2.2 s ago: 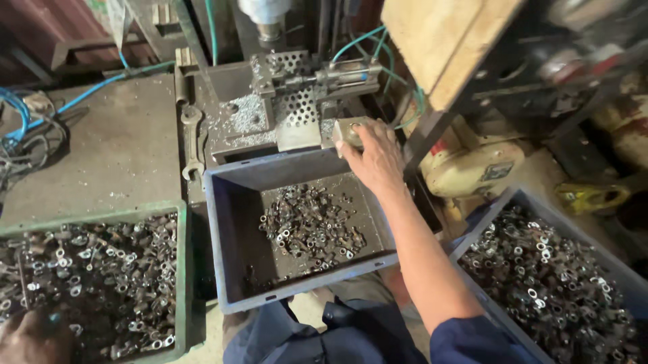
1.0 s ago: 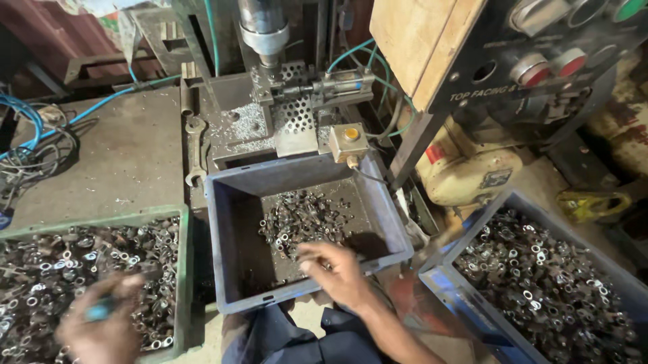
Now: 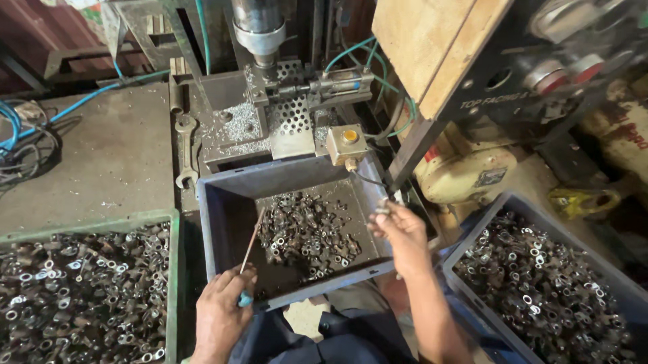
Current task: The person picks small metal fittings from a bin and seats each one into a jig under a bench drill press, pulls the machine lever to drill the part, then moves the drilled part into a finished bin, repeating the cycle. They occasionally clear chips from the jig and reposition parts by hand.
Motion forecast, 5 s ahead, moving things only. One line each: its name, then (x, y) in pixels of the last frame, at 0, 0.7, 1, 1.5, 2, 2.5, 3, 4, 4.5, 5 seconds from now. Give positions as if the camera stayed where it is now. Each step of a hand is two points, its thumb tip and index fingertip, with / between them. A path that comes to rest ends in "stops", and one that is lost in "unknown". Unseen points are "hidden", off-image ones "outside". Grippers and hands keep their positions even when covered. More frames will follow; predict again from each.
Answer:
blue-handled screwdriver: (246, 259) (244, 252) (248, 247) (253, 110) (270, 103) (269, 103) (157, 205) (81, 306) (54, 302) (39, 282)
small metal eye fitting: (383, 209) (385, 212) (388, 214) (388, 211) (379, 215) (377, 215) (365, 202) (278, 98) (270, 91) (270, 91)
left hand: (250, 289)/(250, 275) (246, 278)/(241, 256) (246, 267)/(244, 250) (233, 128)/(240, 114) (250, 106)/(254, 105) (247, 105)/(251, 106) (163, 222)/(160, 207) (105, 315)/(99, 305) (74, 311)/(67, 303) (78, 298)/(69, 291)
right hand: (379, 220)/(378, 207) (377, 220)/(384, 206) (376, 220)/(385, 208) (380, 222)/(386, 209) (381, 226)/(384, 218) (382, 225)/(382, 218) (376, 210)/(372, 203) (280, 109)/(283, 99) (350, 187)/(362, 162) (362, 238)/(369, 222)

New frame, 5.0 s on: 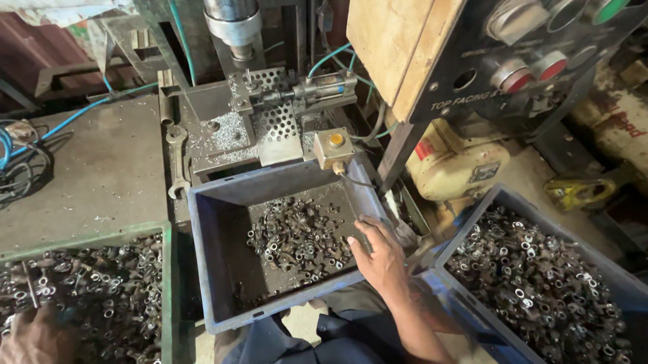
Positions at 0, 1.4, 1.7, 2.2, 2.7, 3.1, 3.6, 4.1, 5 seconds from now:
blue-handled screwdriver: (34, 299) (271, 252) (226, 256) (229, 255) (230, 254) (231, 255) (227, 225) (244, 114) (62, 320)
small metal eye fitting: hidden (290, 259) (373, 206) (379, 199) (381, 196) (374, 201) (383, 208) (369, 210) (287, 138)
left hand: (74, 313)/(65, 306) (279, 278)/(276, 266) (236, 276)/(234, 265) (237, 275)/(234, 265) (237, 275)/(235, 263) (237, 278)/(234, 258) (235, 241)/(225, 226) (229, 125)/(239, 115) (88, 341)/(78, 318)
right hand: (353, 239)/(359, 223) (301, 269)/(294, 249) (374, 217)/(376, 204) (384, 208)/(387, 195) (387, 203)/(391, 191) (383, 204)/(383, 194) (387, 211)/(390, 201) (371, 221)/(374, 213) (299, 142)/(297, 135)

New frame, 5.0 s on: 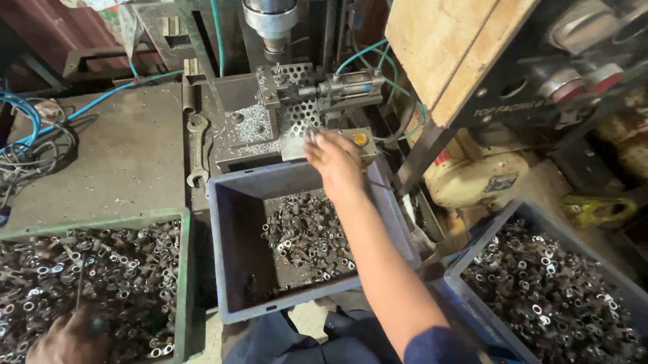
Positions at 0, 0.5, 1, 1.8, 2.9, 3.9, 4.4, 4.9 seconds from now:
blue-handled screwdriver: (80, 297) (85, 302) (87, 301) (87, 291) (242, 242) (247, 256) (232, 209) (270, 109)
small metal eye fitting: (311, 135) (292, 97) (283, 93) stops
small metal eye fitting: hidden hidden hidden hidden (377, 210) (395, 207) (389, 207) (388, 209)
left hand: (103, 320)/(95, 297) (108, 339)/(107, 309) (113, 333)/(104, 305) (122, 306)/(111, 297) (258, 263)/(251, 251) (254, 278)/(254, 264) (244, 203)/(240, 193) (253, 116)/(258, 110)
right hand: (322, 139)/(320, 133) (301, 96)/(300, 94) (348, 153)/(361, 136) (349, 258)/(351, 239) (374, 219)/(374, 204) (400, 215)/(401, 208) (394, 218)/(393, 210) (391, 222)/(391, 213)

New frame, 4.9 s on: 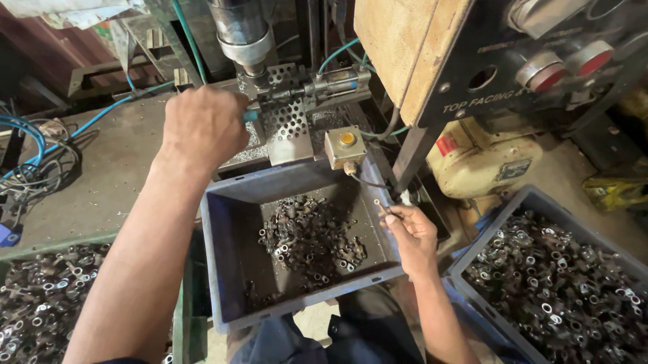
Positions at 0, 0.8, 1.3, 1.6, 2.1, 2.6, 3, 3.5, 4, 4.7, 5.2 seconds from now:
blue-handled screwdriver: (250, 113) (264, 107) (242, 101) (236, 219) (245, 231) (244, 229) (192, 261) (63, 303) (68, 309) (261, 258) (251, 248)
small metal eye fitting: (383, 207) (381, 207) (381, 203) (343, 179) (283, 104) (263, 96) stops
small metal eye fitting: hidden hidden hidden hidden hidden hidden hidden hidden hidden (277, 268) (342, 237)
left hand: (233, 122)/(238, 115) (240, 108)/(239, 112) (244, 118)/(245, 110) (244, 224)/(242, 211) (245, 248)/(249, 238) (244, 246)/(246, 237) (208, 251)/(200, 241) (82, 324)/(80, 321) (82, 324)/(76, 322) (263, 275)/(266, 270) (260, 269)/(258, 261)
right hand: (389, 220)/(389, 211) (389, 219)/(389, 209) (390, 212)/(390, 204) (358, 188)/(355, 178) (293, 104)/(294, 101) (311, 151)/(319, 125) (346, 179)/(361, 155) (366, 236)/(373, 219) (365, 235)/(373, 220) (285, 280)/(279, 254) (349, 237)/(345, 223)

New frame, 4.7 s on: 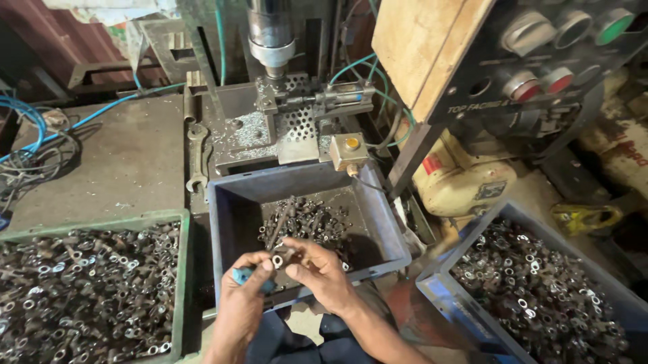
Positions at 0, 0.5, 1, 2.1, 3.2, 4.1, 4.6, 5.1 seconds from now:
blue-handled screwdriver: (267, 249) (257, 240) (252, 239) (247, 239) (276, 110) (255, 239) stops
small metal eye fitting: (282, 258) (341, 235) (392, 206) (388, 207) (379, 208) (291, 122) (291, 106) (280, 100)
left hand: (268, 265)/(271, 260) (265, 260)/(262, 253) (259, 257)/(257, 249) (251, 248)/(242, 239) (258, 108)/(256, 114) (254, 243)/(255, 232) stops
right hand: (290, 269)/(285, 245) (347, 235)/(344, 223) (389, 219)/(396, 208) (389, 219)/(391, 213) (384, 222)/(384, 214) (299, 123)/(297, 119) (299, 109)/(299, 108) (333, 150)/(337, 132)

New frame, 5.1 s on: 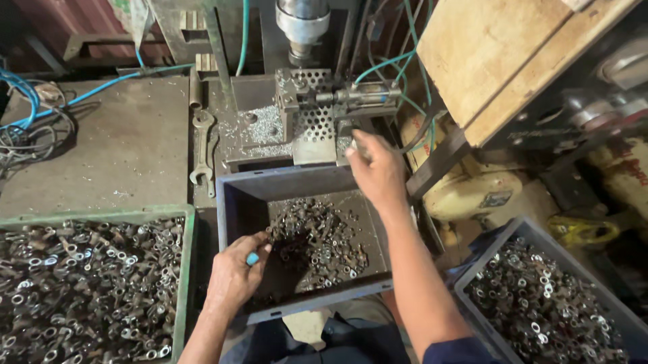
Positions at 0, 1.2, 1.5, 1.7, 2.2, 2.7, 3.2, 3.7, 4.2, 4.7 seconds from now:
blue-handled screwdriver: (265, 241) (105, 251) (102, 251) (98, 253) (87, 260) (272, 253) (292, 265) (257, 255) (257, 256) (252, 228)
small metal eye fitting: hidden hidden hidden hidden (123, 271) (297, 271) (310, 272) (396, 223) (397, 219) (398, 218)
left hand: (266, 246)/(264, 235) (124, 289)/(117, 274) (122, 282)/(118, 269) (115, 277)/(114, 271) (123, 271)/(114, 272) (289, 284)/(284, 274) (292, 306)/(298, 282) (261, 284)/(264, 268) (267, 280)/(262, 262) (256, 245)/(246, 228)
right hand: (353, 154)/(358, 135) (383, 242)/(391, 226) (383, 241)/(391, 226) (383, 240)/(391, 225) (381, 240)/(389, 225) (305, 270)/(292, 258) (320, 272)/(313, 265) (389, 232)/(396, 218) (400, 229)/(405, 220) (402, 229)/(405, 223)

